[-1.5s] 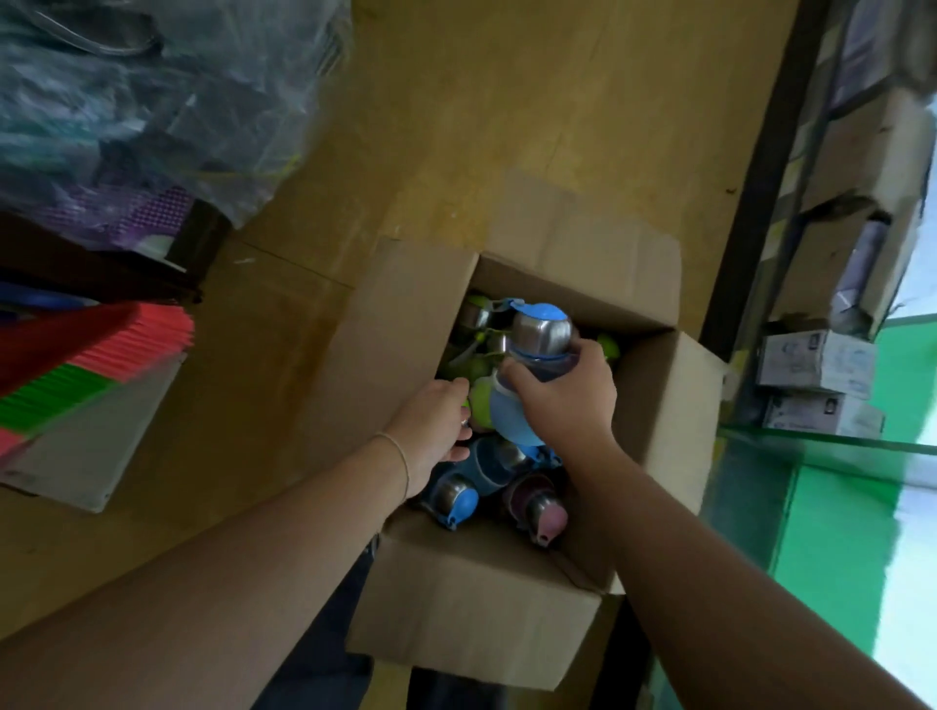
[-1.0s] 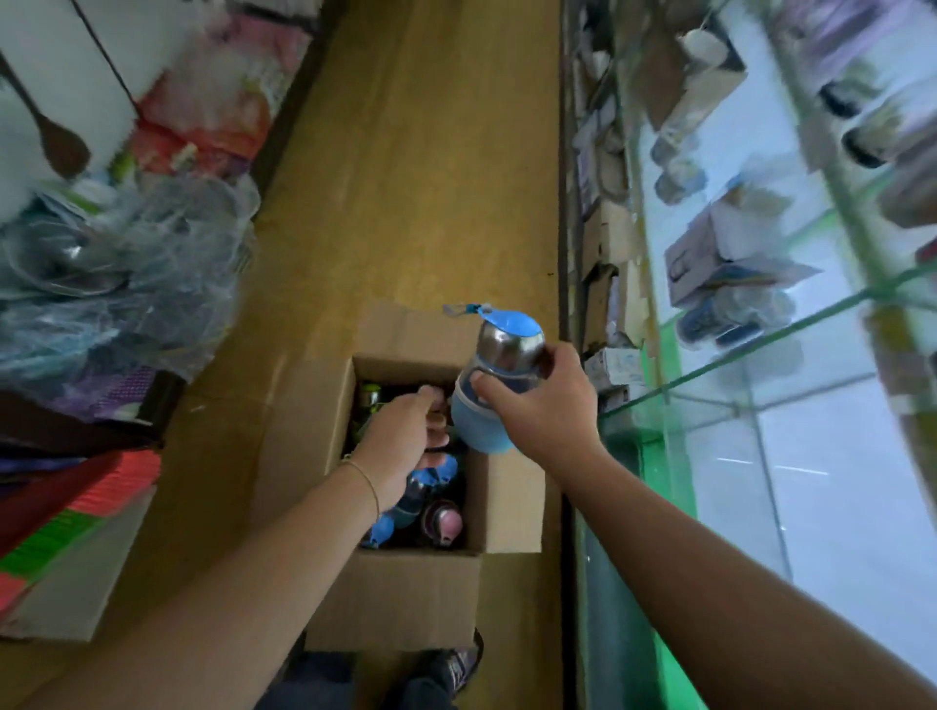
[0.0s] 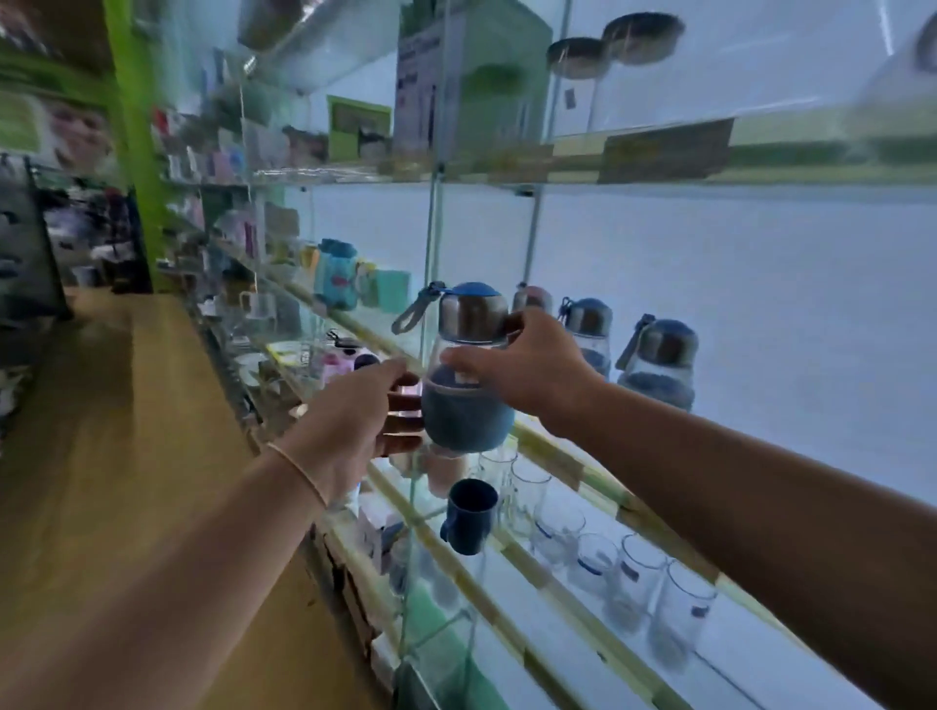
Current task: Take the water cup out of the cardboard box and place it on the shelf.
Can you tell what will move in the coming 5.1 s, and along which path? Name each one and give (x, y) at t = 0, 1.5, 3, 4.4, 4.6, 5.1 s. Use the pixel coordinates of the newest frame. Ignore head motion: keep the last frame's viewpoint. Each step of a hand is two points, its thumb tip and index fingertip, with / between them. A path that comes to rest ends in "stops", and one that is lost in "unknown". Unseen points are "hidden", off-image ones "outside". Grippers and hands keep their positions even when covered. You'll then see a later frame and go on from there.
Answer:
blue-sleeved glass bottle with white sticker: (468, 369) (772, 422) hidden hidden hidden hidden
green-sleeved glass bottle: outside outside outside outside outside (215, 658)
left hand: (402, 361)/(427, 388) (707, 398)/(709, 422) outside outside outside (130, 689)/(156, 701)
right hand: (442, 353)/(478, 342) (752, 412)/(780, 401) outside/(183, 704) outside outside (156, 675)/(224, 624)

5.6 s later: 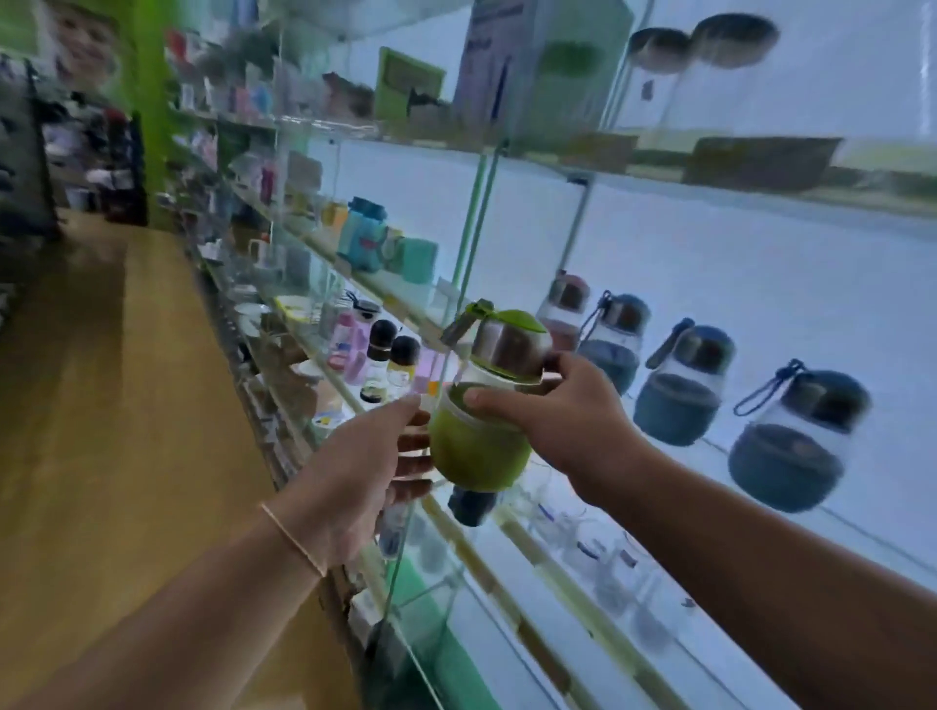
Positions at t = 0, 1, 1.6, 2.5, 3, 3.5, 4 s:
green-sleeved glass bottle: (490, 403) outside outside hidden hidden hidden hidden
left hand: (415, 398)/(443, 425) outside (928, 490)/(899, 514) (397, 366)/(422, 405) (60, 654)/(91, 667) outside outside
right hand: (464, 396)/(506, 368) outside outside (482, 430)/(510, 377) (209, 638)/(234, 591) outside outside

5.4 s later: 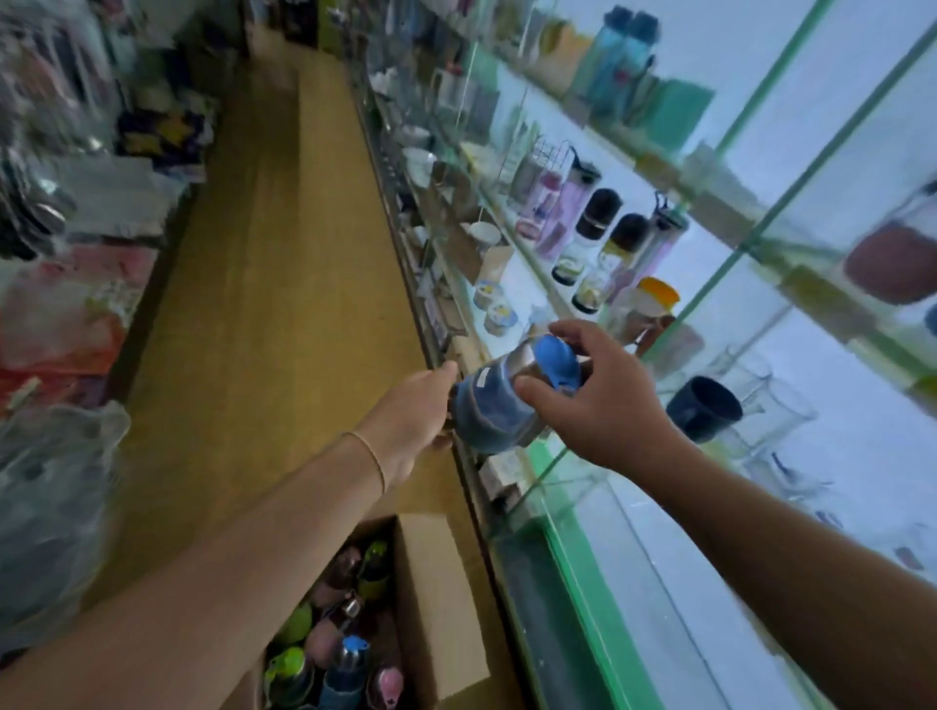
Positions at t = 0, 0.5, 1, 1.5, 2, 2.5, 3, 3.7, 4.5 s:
blue-sleeved glass bottle: (509, 395) outside hidden hidden outside outside stops
left hand: (452, 367)/(471, 394) outside outside unknown
right hand: (520, 378)/(545, 330) outside unknown

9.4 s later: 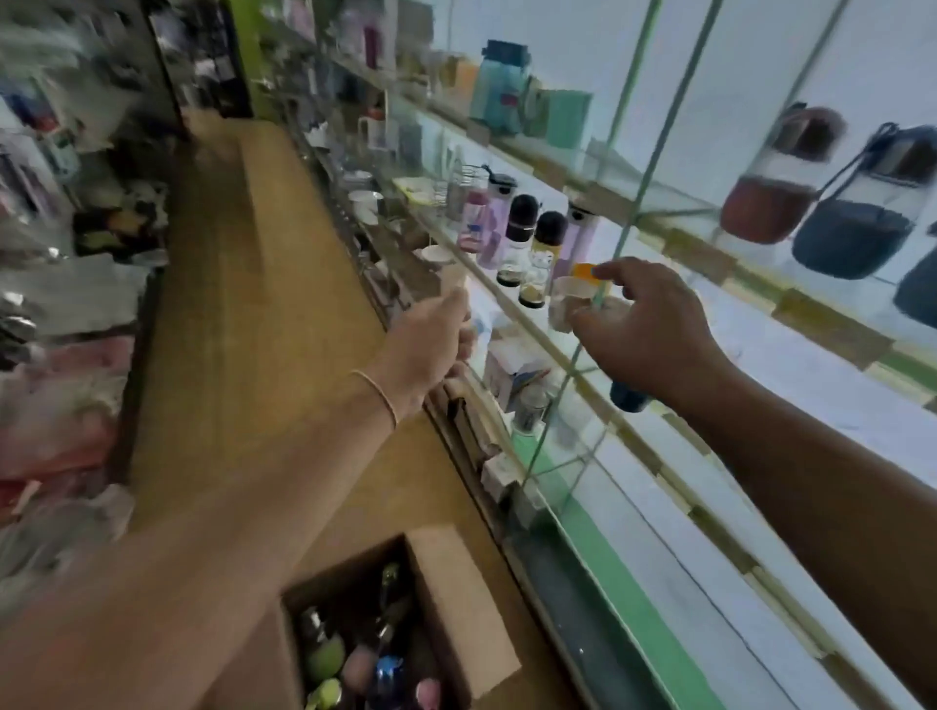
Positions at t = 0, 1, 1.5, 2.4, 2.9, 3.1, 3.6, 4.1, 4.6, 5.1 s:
green-sleeved glass bottle: (326, 695) (326, 695) outside (347, 585) (429, 440) (528, 387) outside hidden hidden hidden
left hand: (462, 287)/(476, 324) (295, 688)/(302, 687) outside (278, 617)/(301, 631) (353, 419)/(386, 443) (439, 350)/(468, 389) outside outside unknown
right hand: (576, 308)/(590, 268) (350, 655)/(348, 636) outside/(313, 691) (344, 583)/(347, 551) (427, 426)/(444, 377) (527, 356)/(554, 305) outside unknown

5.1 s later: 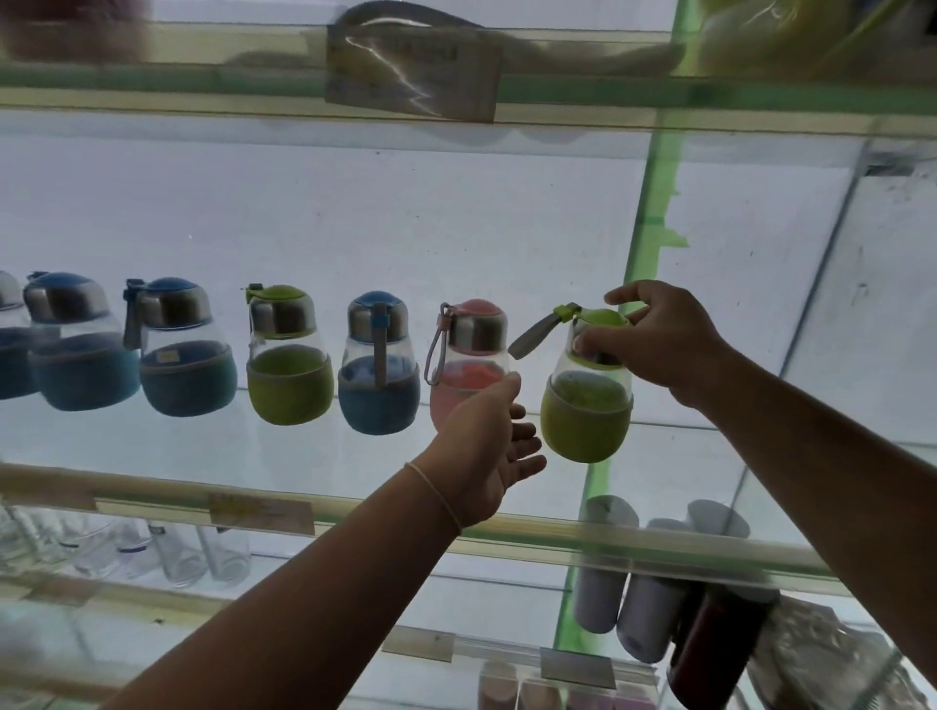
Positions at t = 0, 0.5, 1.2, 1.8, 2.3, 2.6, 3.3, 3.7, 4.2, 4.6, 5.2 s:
left hand: (519, 379)/(533, 417) (447, 369)/(474, 402) outside unknown
right hand: (573, 340)/(598, 301) (528, 313)/(567, 256) outside outside outside outside outside outside outside outside outside

